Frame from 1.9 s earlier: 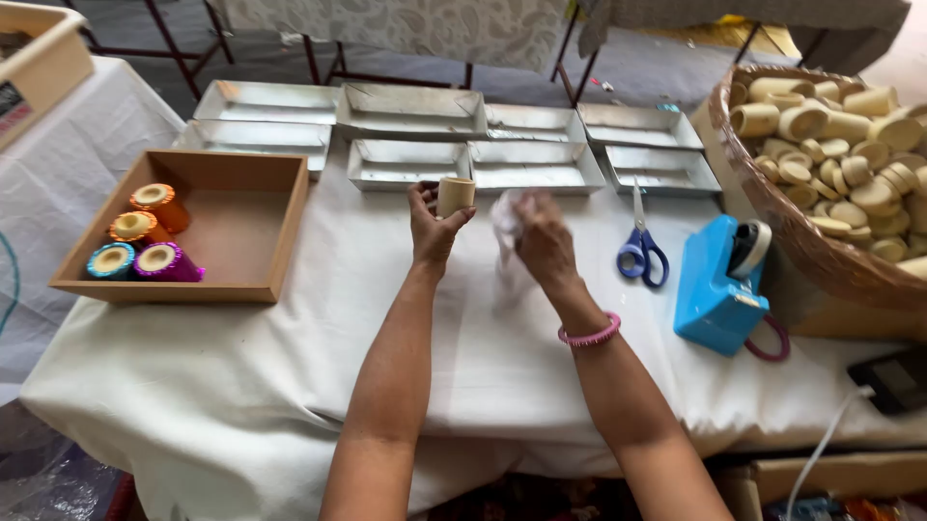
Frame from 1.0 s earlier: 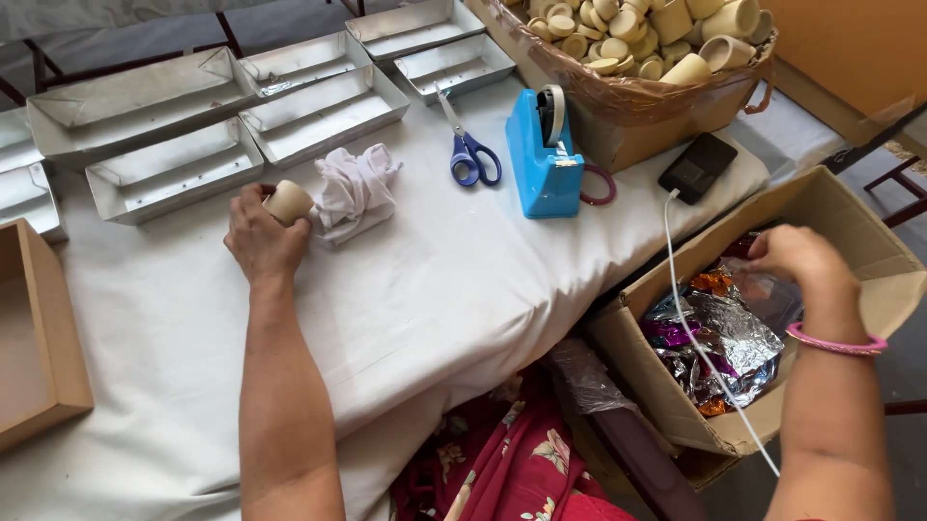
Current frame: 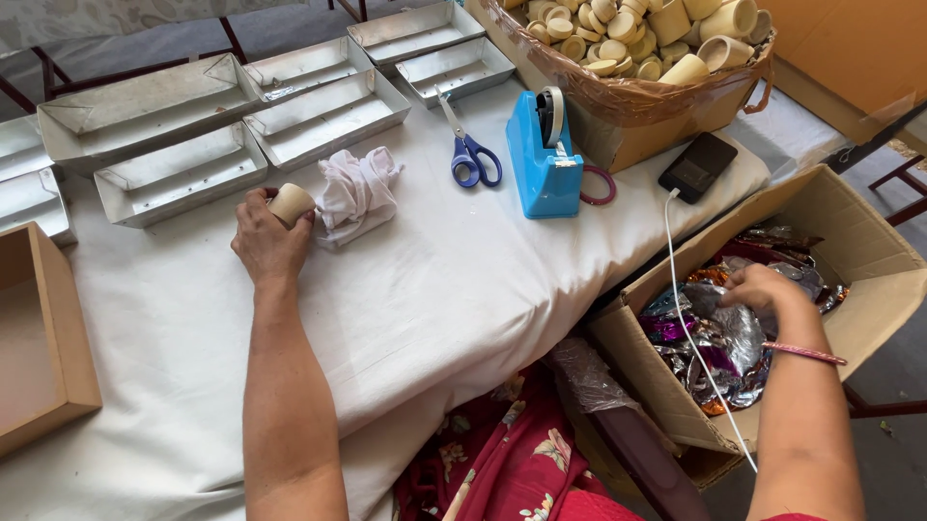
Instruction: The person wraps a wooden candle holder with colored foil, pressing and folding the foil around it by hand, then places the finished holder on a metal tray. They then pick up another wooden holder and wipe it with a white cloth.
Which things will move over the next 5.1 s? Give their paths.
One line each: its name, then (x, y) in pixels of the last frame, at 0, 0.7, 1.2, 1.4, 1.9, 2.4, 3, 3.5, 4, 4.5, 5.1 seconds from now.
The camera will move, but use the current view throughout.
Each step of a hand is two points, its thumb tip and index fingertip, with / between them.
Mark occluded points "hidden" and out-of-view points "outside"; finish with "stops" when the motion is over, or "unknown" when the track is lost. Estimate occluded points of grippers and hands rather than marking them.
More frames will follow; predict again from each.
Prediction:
wooden candle holder: (291, 204) (288, 202) (288, 197) (291, 195) (194, 209) (206, 193) (230, 184) (163, 219) (194, 222) (257, 222) (270, 235)
white cloth: (356, 195) (356, 195) (356, 195) (356, 195) (356, 195) (356, 195) (356, 195) (422, 188) (412, 191) stops
blue and silver foil sheet: (739, 327) (757, 294) (824, 176) (755, 85) (196, 188) (261, 226) (286, 223) (221, 185) (229, 197) (208, 209) (235, 215)
left hand: (313, 214)/(272, 195) (310, 213)/(269, 192) (311, 212)/(271, 188) (312, 208)/(271, 187) (190, 204)/(195, 206) (200, 195)/(178, 177) (245, 189)/(229, 165) (167, 204)/(147, 222) (205, 208)/(176, 219) (282, 233)/(244, 206) (281, 249)/(251, 217)
right hand: (721, 305)/(727, 289) (754, 258)/(758, 259) (866, 152)/(868, 140) (739, 129)/(758, 112) (271, 246)/(276, 232) (320, 159)/(292, 166) (337, 139)/(310, 155) (319, 170)/(333, 134) (290, 252)/(292, 228) (285, 222)/(283, 217) (304, 231)/(288, 200)

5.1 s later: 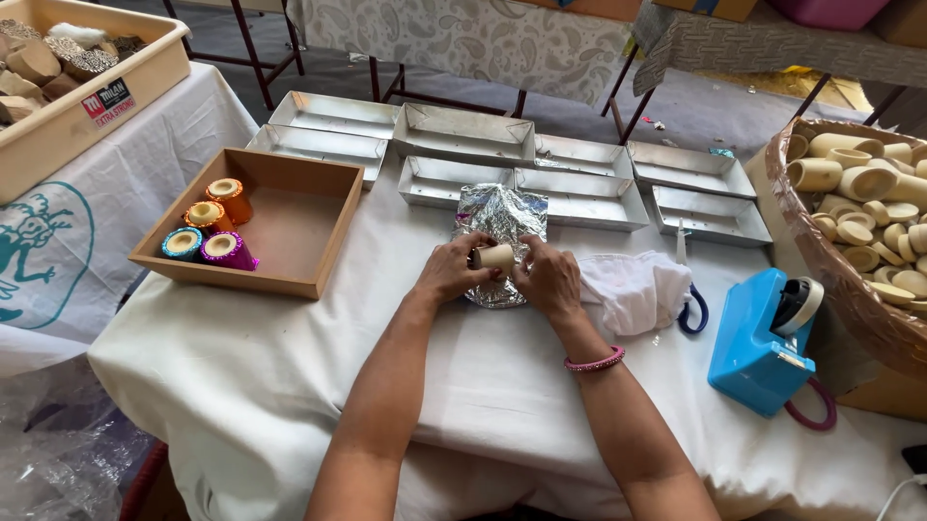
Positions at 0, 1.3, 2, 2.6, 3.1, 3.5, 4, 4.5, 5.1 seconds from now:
blue and silver foil sheet: (501, 236) (506, 241) (506, 247) (511, 251) (507, 253) (505, 253) (501, 255) (500, 245) (515, 253)
small pink scrap of tape: (463, 219) (463, 219) hidden hidden hidden hidden hidden hidden (589, 228)
left hand: (498, 274)/(492, 240) (493, 273)/(501, 250) (506, 276)/(497, 256) (487, 268)/(480, 260) (497, 260)/(485, 260) (500, 262)/(490, 257) (502, 259)/(492, 255) (505, 253)/(493, 259) (506, 250)/(492, 260)
right hand: (519, 270)/(522, 242) (514, 265)/(521, 248) (502, 284)/(505, 249) (507, 284)/(513, 235) (506, 284)/(512, 241) (505, 284)/(511, 240) (505, 283)/(510, 239) (504, 284)/(508, 286) (606, 223)/(609, 238)

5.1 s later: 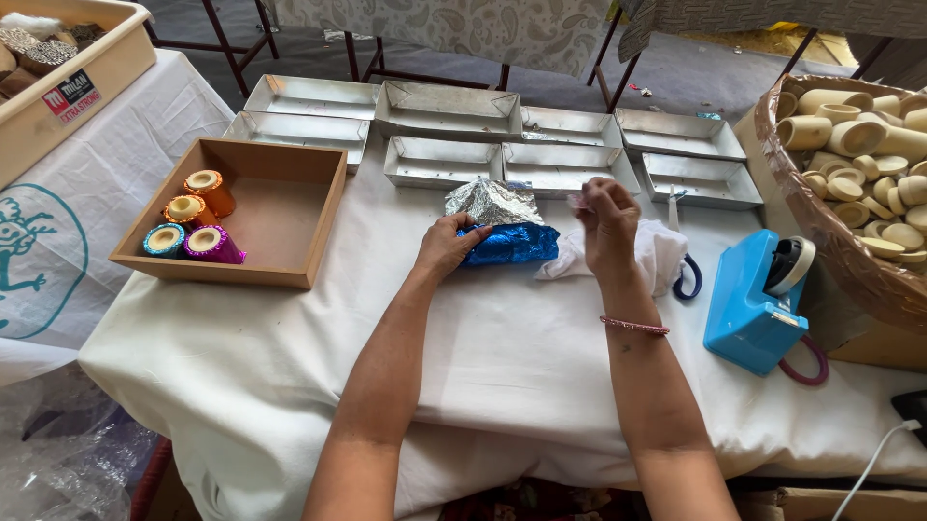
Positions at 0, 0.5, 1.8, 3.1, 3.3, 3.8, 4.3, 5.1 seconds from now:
blue and silver foil sheet: (503, 232) (506, 232) (490, 239) (507, 256) (497, 256) (493, 259) (493, 264) (495, 253)
small pink scrap of tape: (577, 201) (571, 198) (495, 207) (543, 187) (495, 213) (501, 212) (503, 216) (503, 199)
left hand: (493, 228)/(480, 240) (493, 230)/(481, 238) (487, 235)/(481, 236) (495, 285)/(494, 245) (494, 276)/(490, 246) (492, 284)/(488, 248) (495, 269)/(487, 249) (491, 238)/(487, 237)
right hand: (594, 195)/(598, 210) (561, 198)/(567, 198) (489, 274)/(487, 205) (517, 226)/(538, 183) (495, 274)/(488, 222) (502, 285)/(493, 220) (502, 276)/(497, 220) (494, 259)/(492, 206)

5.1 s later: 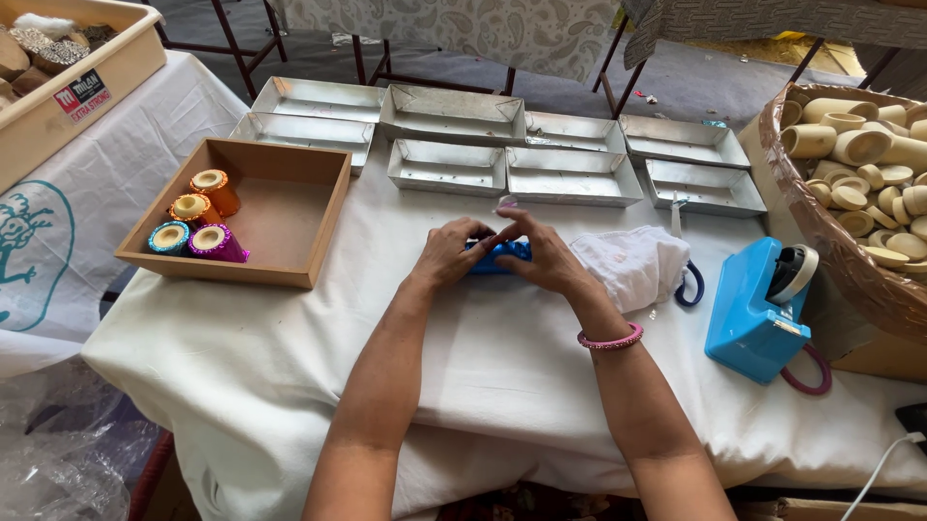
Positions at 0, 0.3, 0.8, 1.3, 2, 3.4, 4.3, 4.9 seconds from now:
blue and silver foil sheet: (498, 256) (497, 255) (496, 244) (499, 232) (498, 242) (505, 233) stops
small pink scrap of tape: (507, 203) (513, 202) (516, 197) (507, 206) (526, 198) (749, 210) (848, 324) hidden
left hand: (494, 241)/(491, 240) (487, 271)/(492, 234) (497, 248)/(485, 220) (494, 237)/(485, 220) (485, 249)/(487, 226) (489, 251)/(487, 232) stops
right hand: (498, 262)/(496, 209) (502, 248)/(504, 207) (501, 248)/(510, 203) (494, 273)/(498, 216) (507, 243)/(518, 200) (729, 254)/(731, 229) (833, 371)/(845, 334) (795, 311)/(787, 328)

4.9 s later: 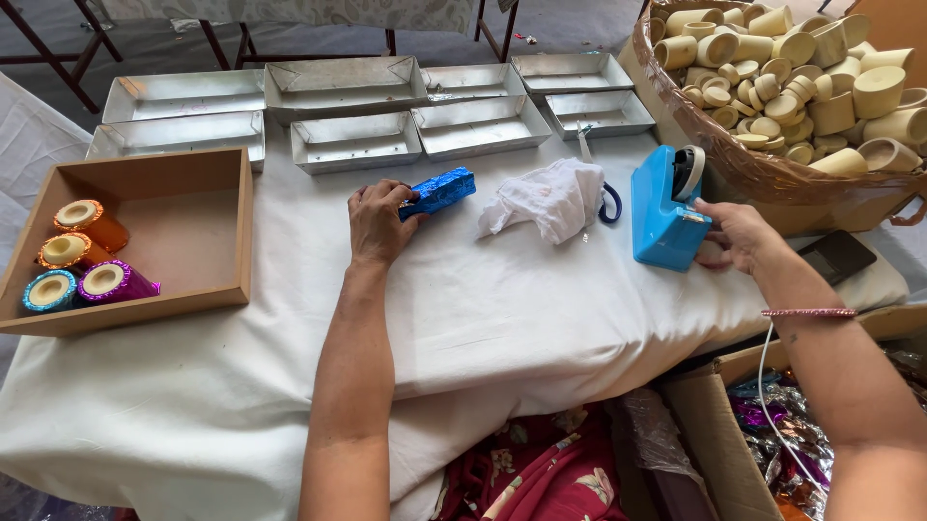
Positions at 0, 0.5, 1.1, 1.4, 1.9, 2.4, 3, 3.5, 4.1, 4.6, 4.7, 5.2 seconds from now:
blue and silver foil sheet: (436, 192) (436, 191) (435, 193) (435, 195) (420, 198) (429, 190) (427, 203) (429, 184) (432, 198) (442, 201) (442, 201) (457, 203)
left hand: (424, 217)/(416, 197) (423, 216)/(415, 196) (422, 215)/(415, 196) (420, 218)/(414, 198) (421, 217)/(410, 196) (415, 215)/(407, 191) (427, 218)/(415, 199) (444, 186)/(394, 152) (449, 211)/(418, 177) (451, 221)/(434, 178) (451, 222)/(435, 176) (471, 218)/(452, 175)
right hand: (697, 202)/(693, 218) (703, 199)/(699, 203) (676, 272)/(680, 271) (524, 259)/(523, 261) (422, 188)/(428, 158) (422, 200)/(449, 167) (438, 222)/(415, 185) (438, 205)/(457, 148) (441, 200)/(442, 186) (484, 146)/(483, 147) (475, 152)/(472, 154) (480, 152)/(484, 157)

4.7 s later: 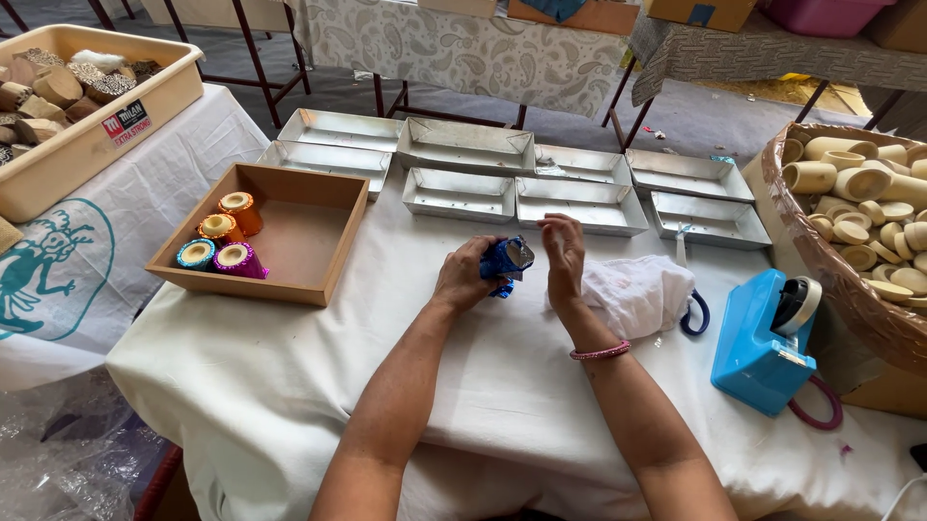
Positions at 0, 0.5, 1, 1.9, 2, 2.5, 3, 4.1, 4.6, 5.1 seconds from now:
blue and silver foil sheet: (504, 263) (516, 268) (523, 280) (517, 272) (517, 274) (515, 279) (497, 274) (510, 273) (503, 265) (510, 270)
left hand: (508, 284)/(504, 239) (526, 286)/(519, 242) (519, 299)/(528, 255) (536, 274)/(522, 239) (531, 259)/(519, 238) (515, 255)/(517, 250) (492, 238)/(491, 240) (523, 287)/(499, 226) (497, 260)/(486, 217) (507, 255)/(483, 217)
right hand: (545, 226)/(542, 227) (549, 228)/(552, 233) (597, 222)/(595, 220) (541, 237)/(537, 241) (539, 239)/(535, 242) (540, 239)/(535, 242) (587, 234)/(587, 241) (514, 258)/(527, 230) stops

